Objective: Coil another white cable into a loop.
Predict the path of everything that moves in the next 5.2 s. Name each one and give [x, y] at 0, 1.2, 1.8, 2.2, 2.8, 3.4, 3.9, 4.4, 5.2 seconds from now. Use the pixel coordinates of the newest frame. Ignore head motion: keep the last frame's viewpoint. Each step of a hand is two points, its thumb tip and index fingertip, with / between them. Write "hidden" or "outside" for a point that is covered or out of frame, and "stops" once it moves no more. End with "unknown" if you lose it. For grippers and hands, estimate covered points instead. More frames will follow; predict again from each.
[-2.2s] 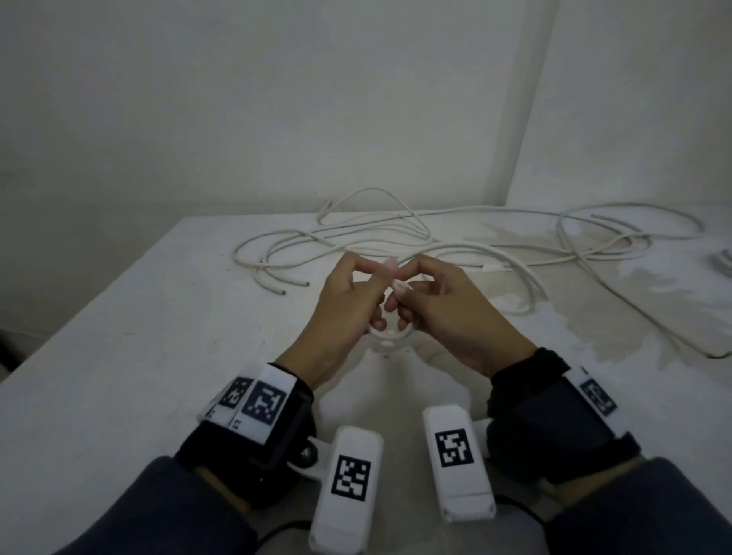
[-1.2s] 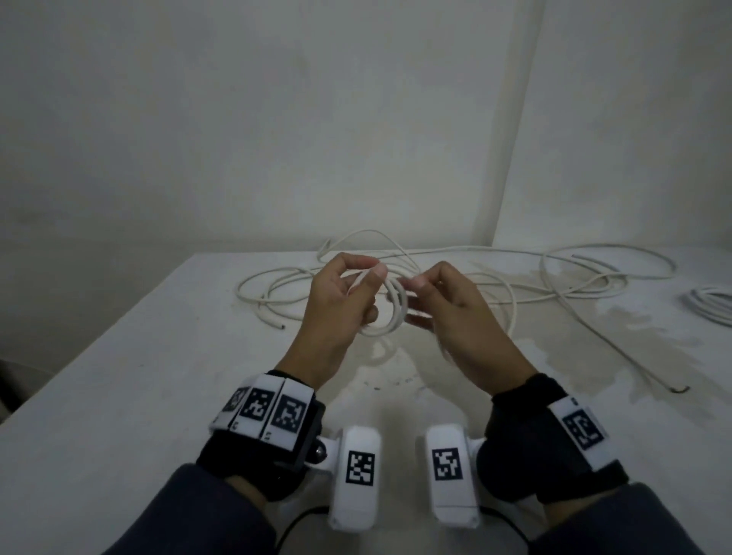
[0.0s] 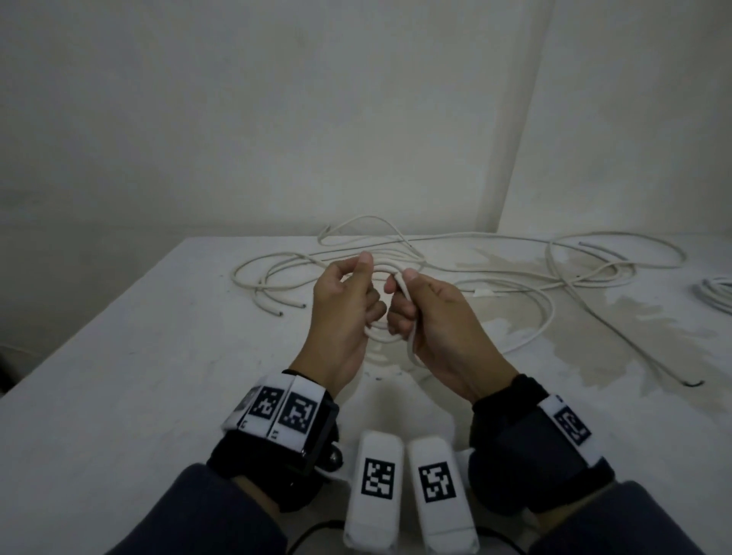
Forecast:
white cable: [403, 300] [399, 313] [402, 316] [392, 308] [396, 315] [397, 310] [424, 251] [406, 283] [401, 298]
left hand: [363, 255]/[366, 268] [376, 265]/[386, 266] [365, 267]/[379, 265] [353, 266]/[370, 264] [373, 265]/[378, 278] [379, 264]/[381, 271] [447, 332]/[460, 376] [376, 269]/[374, 249] [378, 279]/[410, 258]
right hand: [404, 269]/[385, 290] [398, 284]/[391, 268] [402, 278]/[402, 283] [395, 291]/[400, 291] [388, 297]/[399, 281] [398, 280]/[391, 290] [463, 228]/[439, 238] [443, 254]/[412, 255] [425, 270]/[427, 273]

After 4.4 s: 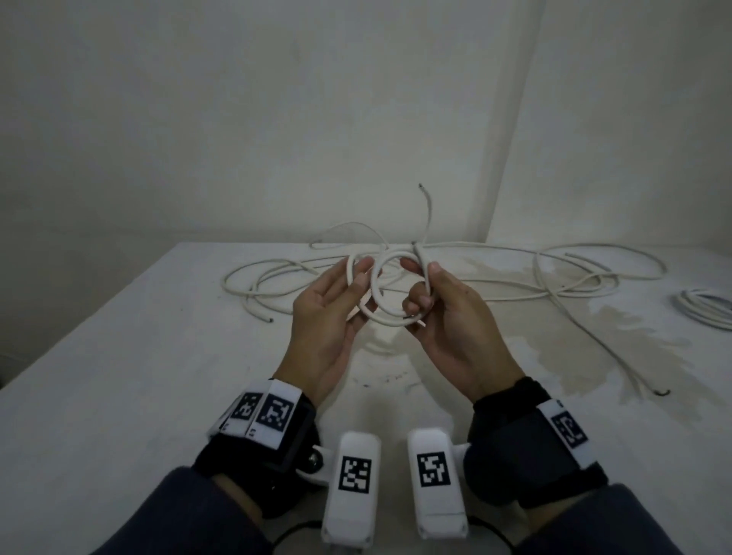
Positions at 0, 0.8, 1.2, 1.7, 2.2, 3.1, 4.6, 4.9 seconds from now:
white cable: [395, 291] [389, 305] [383, 314] [379, 310] [368, 302] [420, 249] [369, 306] [376, 308]
left hand: [365, 277]/[364, 258] [367, 287]/[398, 267] [379, 269]/[395, 280] [374, 263]/[385, 277] [349, 255]/[365, 270] [374, 281]/[357, 263] [340, 262]/[350, 287] [351, 272]/[360, 286]
right hand: [430, 264]/[400, 264] [413, 279]/[415, 281] [396, 284]/[403, 256] [405, 284]/[404, 275] [382, 283]/[376, 288] [440, 252]/[426, 248] [379, 298]/[364, 306] [390, 294]/[374, 267]

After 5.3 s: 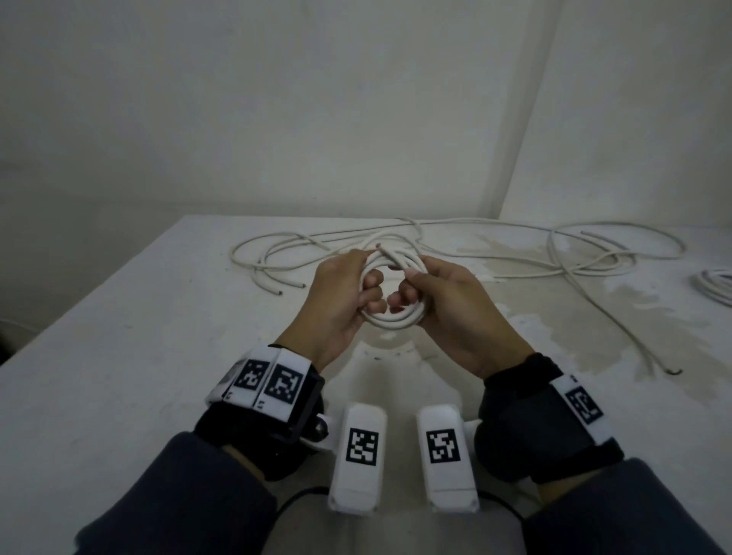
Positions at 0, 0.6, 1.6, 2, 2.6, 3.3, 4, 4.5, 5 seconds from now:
white cable: [392, 286] [443, 264] [404, 301] [402, 303] [392, 307] [380, 298] [385, 291] [413, 317] [401, 331]
left hand: [366, 258]/[387, 259] [391, 268]/[419, 276] [387, 259]/[415, 257] [406, 254]/[420, 271] [394, 256]/[395, 281] [362, 252]/[359, 277] [354, 253]/[364, 271] [392, 300]/[413, 282] [397, 279]/[393, 295]
right hand: [404, 273]/[384, 269] [473, 239]/[467, 235] [409, 264]/[434, 250] [401, 259]/[414, 262] [429, 260]/[429, 257] [412, 292]/[411, 291] [400, 282]/[407, 284] [425, 291]/[427, 283] [405, 302]/[417, 296]

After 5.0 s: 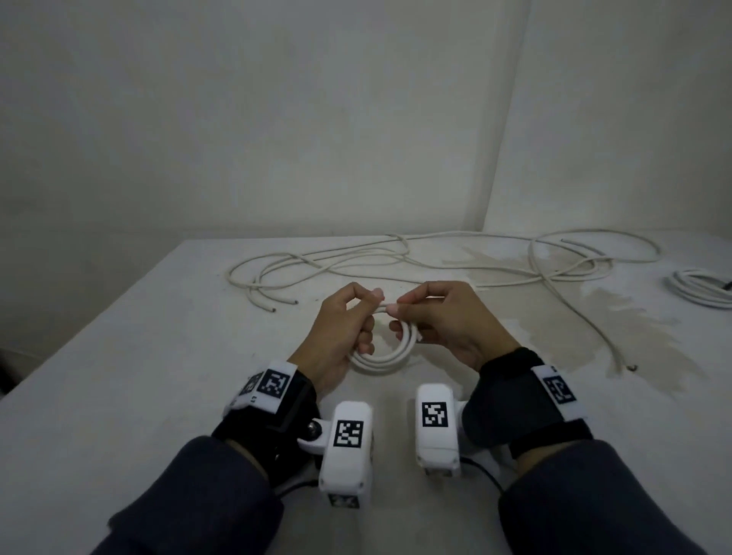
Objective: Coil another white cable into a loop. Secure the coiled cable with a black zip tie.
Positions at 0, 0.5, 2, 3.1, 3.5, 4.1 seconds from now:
white cable: [384, 340] [399, 341] [550, 358] [411, 329] [382, 326] [393, 329]
black zip tie: hidden outside outside [482, 285] [397, 269] [396, 268]
left hand: [379, 292]/[376, 306] [391, 294]/[394, 310] [546, 310]/[543, 327] [402, 291]/[407, 298] [371, 285]/[374, 291] [385, 284]/[384, 295]
right hand: [386, 312]/[398, 306] [493, 319]/[498, 327] outside [462, 269]/[459, 273] [392, 289]/[404, 281] [388, 306]/[401, 298]

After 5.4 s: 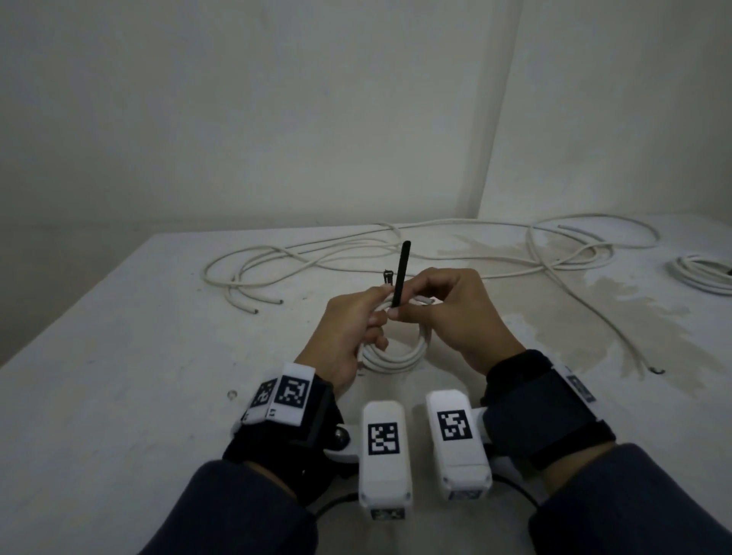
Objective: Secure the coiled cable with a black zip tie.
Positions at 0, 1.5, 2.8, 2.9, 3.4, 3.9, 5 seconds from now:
black zip tie: [399, 284] [400, 293] [403, 293] [404, 293] [402, 288] [396, 283] [402, 302]
left hand: [387, 285]/[403, 291] [393, 276]/[407, 276] [397, 275]/[413, 267] [399, 274]/[411, 266] [396, 277]/[413, 270] [394, 277]/[415, 280] [399, 286]/[418, 294]
right hand: [388, 316]/[395, 301] [404, 285]/[389, 255] [405, 283]/[396, 267] [406, 279]/[397, 269] [396, 277]/[393, 264] [386, 301]/[396, 266] [393, 289]/[403, 285]

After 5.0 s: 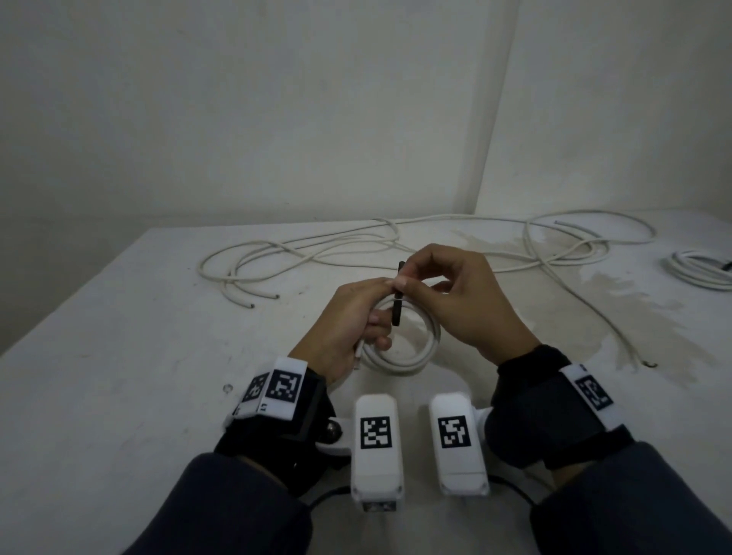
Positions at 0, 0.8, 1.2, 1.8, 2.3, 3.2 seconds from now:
white cable: [401, 335] [402, 338] [414, 341] [416, 345] [417, 347] [423, 348]
black zip tie: [398, 296] [402, 290] [418, 290] [418, 299] [420, 291] [436, 276]
left hand: [395, 280]/[414, 288] [406, 272]/[412, 299] [421, 273]/[436, 297] [422, 277]/[438, 298] [417, 291]/[434, 305] [436, 291]/[424, 312]
right hand: [389, 284]/[400, 279] [392, 303]/[411, 289] [419, 264]/[423, 250] [420, 267]/[425, 259] [523, 242]/[529, 235] [427, 285]/[426, 280]

